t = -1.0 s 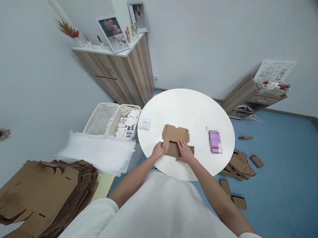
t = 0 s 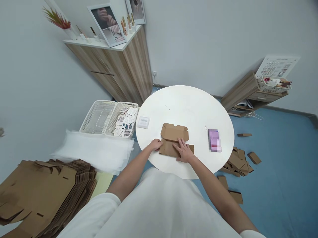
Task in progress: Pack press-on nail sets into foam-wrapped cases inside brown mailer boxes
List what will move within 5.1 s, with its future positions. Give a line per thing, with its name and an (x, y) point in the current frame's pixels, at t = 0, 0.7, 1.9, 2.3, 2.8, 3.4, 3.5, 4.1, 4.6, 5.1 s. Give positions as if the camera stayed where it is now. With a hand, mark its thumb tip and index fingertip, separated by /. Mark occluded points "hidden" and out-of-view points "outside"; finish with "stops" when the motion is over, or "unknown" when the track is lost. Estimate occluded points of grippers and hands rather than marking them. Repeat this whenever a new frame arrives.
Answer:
brown cardboard mailer box: (174, 141) (174, 141) (177, 143) (177, 142) (176, 141) (176, 142) (176, 142) (181, 138) (182, 138) (183, 136)
left hand: (162, 145)/(161, 146) (167, 151)/(162, 137) (169, 160)/(168, 138) (169, 160)/(168, 138) (171, 160)/(168, 138) (170, 161)/(168, 138) (170, 162)/(168, 139) (170, 155)/(171, 136) (175, 157)/(170, 138) (154, 136)/(148, 130)
right hand: (177, 161)/(174, 144) (177, 160)/(174, 146) (193, 150)/(191, 147) (189, 155)/(191, 143) (184, 149)/(186, 143) (187, 150)/(186, 145) (187, 151)/(186, 145) (188, 150)/(190, 145) (190, 150)/(193, 145) (176, 141)/(179, 134)

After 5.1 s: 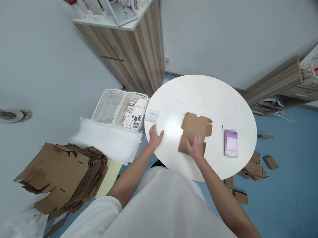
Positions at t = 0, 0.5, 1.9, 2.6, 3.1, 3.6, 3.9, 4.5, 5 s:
brown cardboard mailer box: (195, 135) (195, 134) (195, 134) (194, 137) (195, 135) (193, 142) (189, 147) (187, 149) (185, 149)
white foam-wrapped nail case: (153, 115) (153, 116) (191, 146) (188, 149) stops
left hand: (164, 132)/(157, 124) (153, 120)/(149, 114) (184, 149)/(185, 147) (184, 120)/(184, 124) (183, 120)/(187, 123) (180, 131)/(185, 130) (177, 130)/(182, 131) (180, 143)/(179, 136) (171, 144)/(172, 139)
right hand: (188, 141)/(191, 133) (156, 120)/(159, 115) (196, 152)/(195, 143) unknown

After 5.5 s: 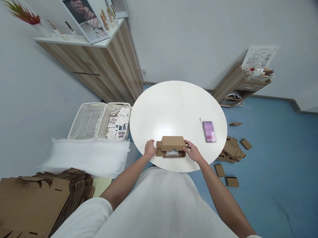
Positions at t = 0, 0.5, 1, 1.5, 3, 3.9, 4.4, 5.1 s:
brown cardboard mailer box: (172, 146) (172, 145) (173, 142) (174, 141) (176, 136) stops
left hand: (159, 148)/(155, 143) (164, 147)/(160, 140) (167, 152)/(166, 136) (166, 151)/(167, 138) (168, 135)/(167, 131) (164, 133)/(165, 133) stops
right hand: (184, 148)/(184, 140) (184, 144)/(183, 139) (184, 144)/(183, 138) (184, 153)/(183, 139) (189, 134)/(186, 137) (188, 135)/(185, 131) (188, 138)/(186, 133) (187, 139)/(185, 134)

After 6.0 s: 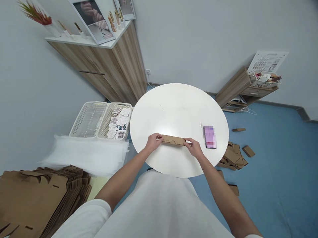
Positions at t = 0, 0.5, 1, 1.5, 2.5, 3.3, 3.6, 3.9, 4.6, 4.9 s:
brown cardboard mailer box: (173, 140) (176, 144) (178, 153) (189, 158) (275, 160) hidden hidden hidden hidden hidden
left hand: (163, 139)/(163, 137) (164, 146)/(164, 144) (169, 150)/(167, 147) (181, 157)/(179, 148) (267, 162)/(257, 151) (185, 156)/(182, 151) (172, 158)/(169, 153) (167, 156)/(165, 152) (120, 144)/(118, 140) (115, 133)/(114, 131)
right hand: (185, 144)/(184, 139) (188, 149)/(187, 147) (190, 156)/(190, 150) (198, 166)/(202, 157) (277, 177)/(284, 176) (210, 153)/(212, 147) (204, 144)/(208, 139) (198, 140)/(200, 134) (137, 138)/(135, 135) (123, 132)/(122, 130)

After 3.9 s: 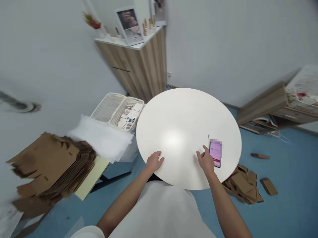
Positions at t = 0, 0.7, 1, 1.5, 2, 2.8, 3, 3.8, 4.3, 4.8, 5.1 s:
card of pink press-on nails: hidden hidden hidden hidden (128, 119) (125, 120) (133, 124) (163, 147) (153, 141) (152, 140) (151, 140)
left hand: (163, 159)/(162, 154) (124, 134)/(124, 131) (123, 125)/(124, 122) (128, 121)/(129, 117) (127, 121)/(129, 118) (123, 121)/(126, 119) (128, 124)/(131, 124) (158, 149)/(159, 140) (149, 146)/(152, 137) (148, 144)/(149, 135) (147, 145)/(149, 136)
right hand: (199, 153)/(204, 147) (139, 133)/(139, 131) (129, 125)/(130, 123) (128, 126)/(128, 123) (127, 125)/(128, 120) (127, 123)/(129, 121) (135, 127)/(138, 126) (165, 155)/(170, 143) (156, 148)/(158, 138) (154, 146)/(159, 138) (153, 147)/(159, 139)

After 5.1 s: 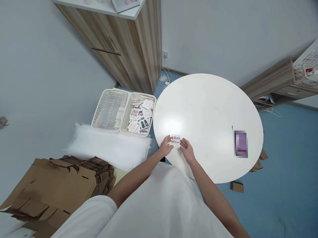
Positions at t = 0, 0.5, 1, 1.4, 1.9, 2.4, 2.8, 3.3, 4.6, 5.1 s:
card of pink press-on nails: (175, 140) (165, 130) (163, 126) stops
clear plastic nail case: hidden hidden hidden hidden hidden hidden hidden (113, 125) (130, 130) (186, 153)
left hand: (172, 147)/(170, 136) (161, 135)/(160, 126) (159, 130)/(158, 122) (158, 134)/(157, 125) (154, 151)/(154, 145) (114, 141)/(113, 134) (107, 133)/(107, 126) (109, 131)/(110, 126) (124, 131)/(125, 127) (180, 153)/(179, 148)
right hand: (181, 148)/(183, 139) (170, 138)/(172, 129) (168, 134)/(171, 125) (171, 137)/(174, 128) (170, 148)/(168, 142) (133, 138)/(130, 133) (117, 133)/(116, 125) (114, 132)/(117, 127) (134, 128)/(136, 129) (201, 155)/(194, 150)

